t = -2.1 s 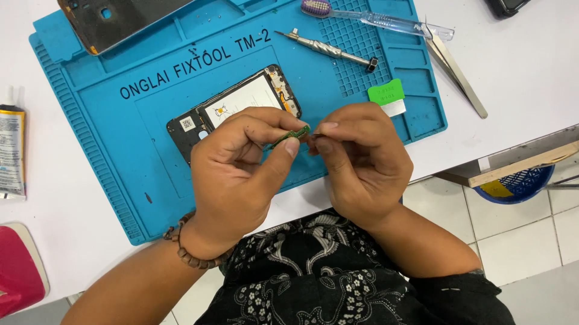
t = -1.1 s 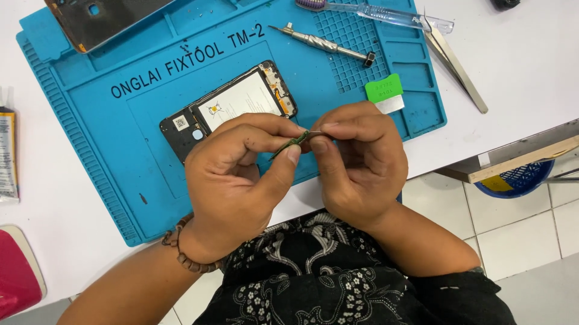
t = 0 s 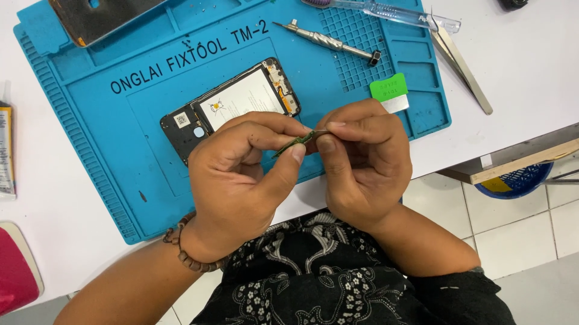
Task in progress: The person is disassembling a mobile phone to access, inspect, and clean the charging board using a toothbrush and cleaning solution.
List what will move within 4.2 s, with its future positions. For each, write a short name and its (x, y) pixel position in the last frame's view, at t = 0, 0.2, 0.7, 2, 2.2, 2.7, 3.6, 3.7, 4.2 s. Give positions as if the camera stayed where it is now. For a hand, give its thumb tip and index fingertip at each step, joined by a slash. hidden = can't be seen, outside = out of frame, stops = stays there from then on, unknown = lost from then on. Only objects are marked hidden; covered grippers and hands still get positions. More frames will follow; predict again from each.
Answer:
right hand: (327, 135)/(338, 131) (319, 137)/(329, 136) (322, 135)/(329, 131) (327, 135)/(333, 132) (322, 136)/(327, 134) (332, 138)/(336, 133) (325, 134)/(330, 130) (318, 136)/(323, 135) (322, 134)/(329, 133)

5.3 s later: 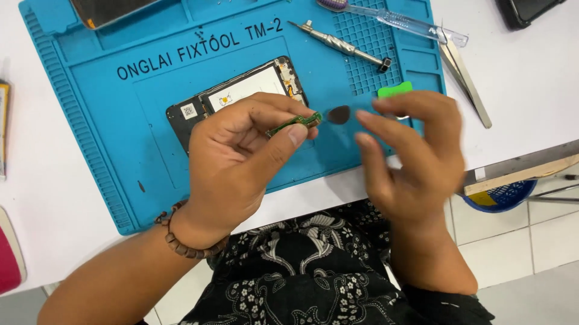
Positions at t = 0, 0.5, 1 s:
small green charging board: (296, 124) (282, 113) (280, 109)
left hand: (299, 133)/(303, 128) (281, 121)/(287, 123) (279, 117)/(284, 120)

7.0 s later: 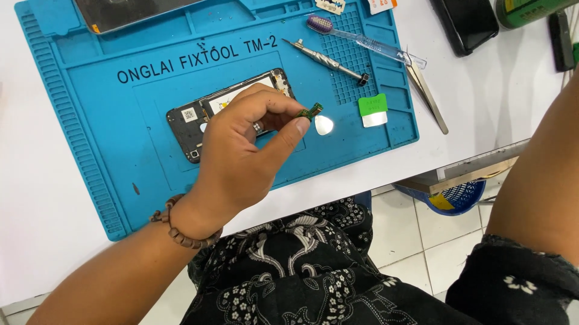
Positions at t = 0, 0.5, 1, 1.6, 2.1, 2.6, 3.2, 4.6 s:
small green charging board: (310, 112) (320, 123) (362, 148) (429, 182) (454, 221) (447, 216) (437, 213) (445, 212)
clear toothbrush with purple bristles: (365, 42) (371, 51) (504, 83) outside (507, 246) (493, 239) (485, 235) (511, 242)
left hand: (303, 120)/(307, 118) (314, 135)/(323, 116) (353, 155)/(362, 141) (421, 185)/(425, 175) (451, 219)/(457, 216) (442, 214)/(449, 209) (432, 212)/(438, 206) (439, 214)/(442, 206)
right hand: (466, 80)/(492, 47) (362, 38)/(371, 34) (445, 60)/(450, 53) (518, 174)/(515, 166) (465, 234)/(454, 227) (456, 227)/(442, 224) (450, 225)/(437, 223) (469, 228)/(454, 217)

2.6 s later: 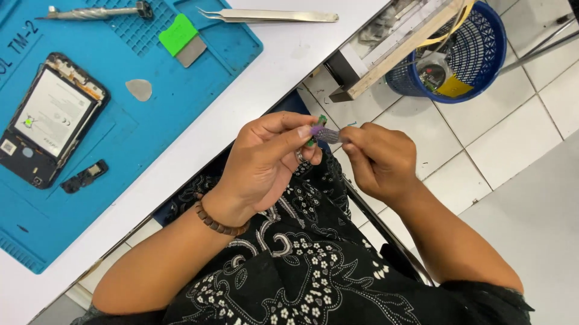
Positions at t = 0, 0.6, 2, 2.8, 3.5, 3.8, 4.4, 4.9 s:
small green charging board: (317, 131) (306, 131) (303, 129) (291, 126) (289, 132) (288, 133) (285, 133) (283, 131)
clear toothbrush with purple bristles: (356, 141) (342, 141) (355, 139) (322, 139) (324, 136) (321, 138) (319, 138) (323, 127)
left hand: (307, 131)/(317, 121) (297, 134)/(307, 123) (293, 135)/(301, 122) (283, 138)/(288, 122) (278, 136)/(287, 122) stops
right hand: (351, 136)/(341, 138) (342, 137)/(334, 140) (356, 133)/(345, 125) (331, 132)/(325, 130) (329, 132)/(323, 134) (326, 134)/(319, 133) (326, 131)/(321, 132) (328, 128)/(322, 130)

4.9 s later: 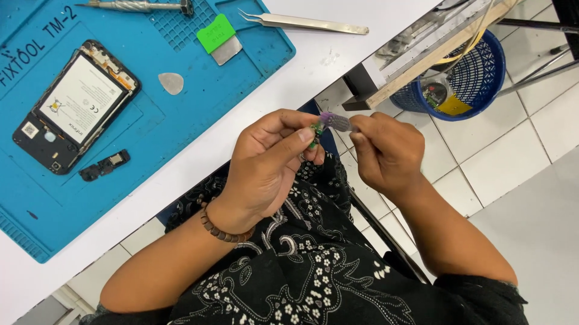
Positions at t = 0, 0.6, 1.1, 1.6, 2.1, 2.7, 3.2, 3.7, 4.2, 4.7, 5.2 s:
small green charging board: (317, 134) (316, 135) (320, 137) (321, 134) (319, 133) (318, 133) (314, 133) (316, 136) (317, 118) (316, 133) (313, 129)
clear toothbrush with purple bristles: (364, 132) (363, 133) (362, 135) (358, 141) (360, 138) (355, 142) (360, 129) (355, 144) (358, 138) (364, 139) (363, 136)

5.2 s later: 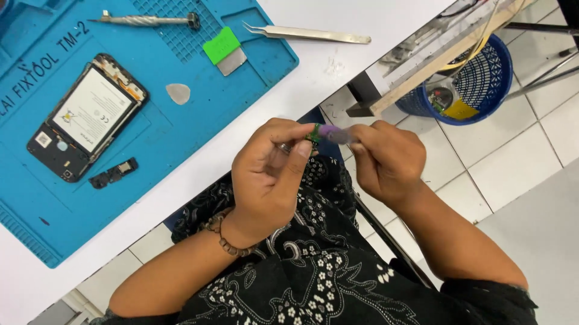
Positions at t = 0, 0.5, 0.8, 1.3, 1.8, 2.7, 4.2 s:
small green charging board: (314, 136) (316, 136) (318, 132) (320, 136) (315, 144) (331, 154) (293, 150)
clear toothbrush with purple bristles: (364, 143) (368, 140) (358, 146) (355, 151) (365, 145) (387, 136) (363, 146)
left hand: (305, 145)/(313, 130) (304, 143)/(313, 128) (304, 144)/(313, 129) (306, 145)/(314, 130) (306, 147)/(316, 126) (320, 159)/(313, 125) (305, 153)/(295, 124)

